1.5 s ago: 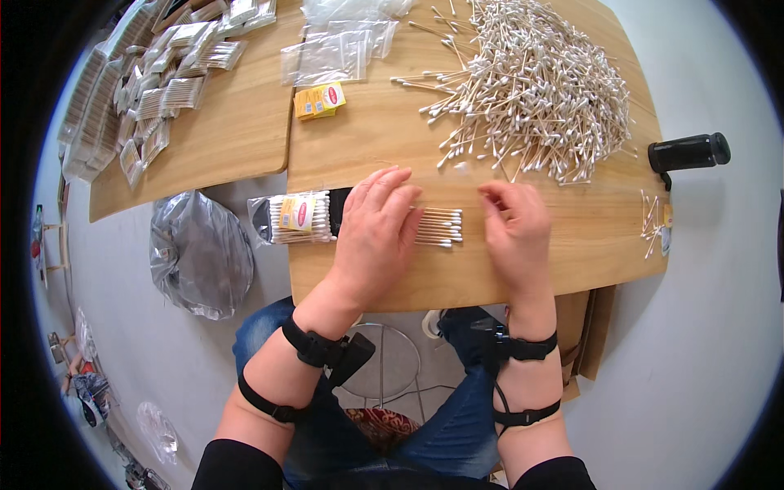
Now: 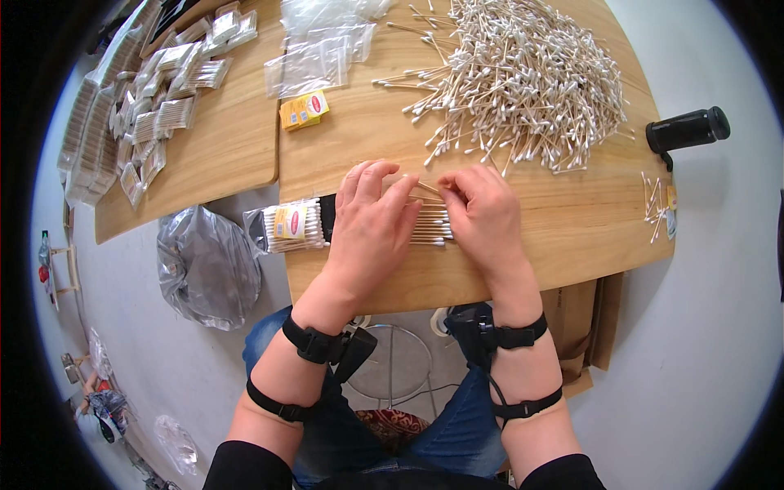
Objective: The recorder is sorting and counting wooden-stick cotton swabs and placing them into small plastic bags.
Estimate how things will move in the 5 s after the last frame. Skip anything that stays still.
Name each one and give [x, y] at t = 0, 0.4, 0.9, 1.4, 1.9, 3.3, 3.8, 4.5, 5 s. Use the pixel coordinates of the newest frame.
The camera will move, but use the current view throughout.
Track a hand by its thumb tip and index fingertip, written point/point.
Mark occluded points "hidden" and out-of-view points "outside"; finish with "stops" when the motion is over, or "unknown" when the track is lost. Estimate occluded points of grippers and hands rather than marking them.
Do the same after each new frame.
row of wooden cotton swabs: [428, 223] [427, 225] [427, 224] [389, 218] hidden [418, 219] [422, 221] [424, 219] [434, 218]
left hand: [411, 202]/[413, 182] [416, 205]/[410, 185] [410, 205]/[410, 181] [384, 192]/[388, 175] [351, 170]/[348, 158] [390, 191]/[402, 182] [376, 180]/[400, 154] [369, 189]/[402, 164] [437, 236]/[424, 182]
right hand: [444, 195]/[444, 188] [446, 181]/[448, 174] [466, 200]/[458, 189] [427, 200]/[428, 191] [382, 199]/[381, 192] [492, 190]/[480, 180] [455, 177]/[439, 161] [479, 184]/[449, 162] [515, 188]/[484, 174]

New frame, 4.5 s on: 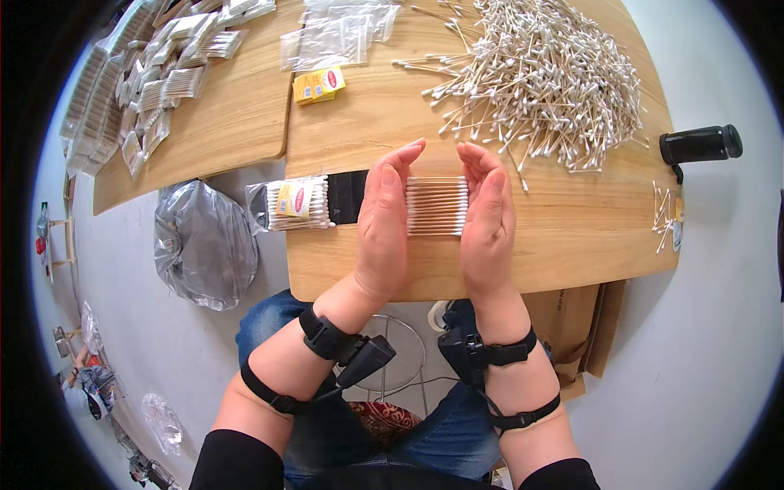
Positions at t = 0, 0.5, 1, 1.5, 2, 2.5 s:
left hand: [382, 168]/[417, 147] [447, 225]/[438, 168] [439, 226]/[439, 173] unknown
right hand: [496, 173]/[466, 150] [532, 182]/[500, 164] [483, 213]/[475, 228] [478, 215]/[474, 230] [485, 207]/[475, 221] [483, 207]/[475, 223]

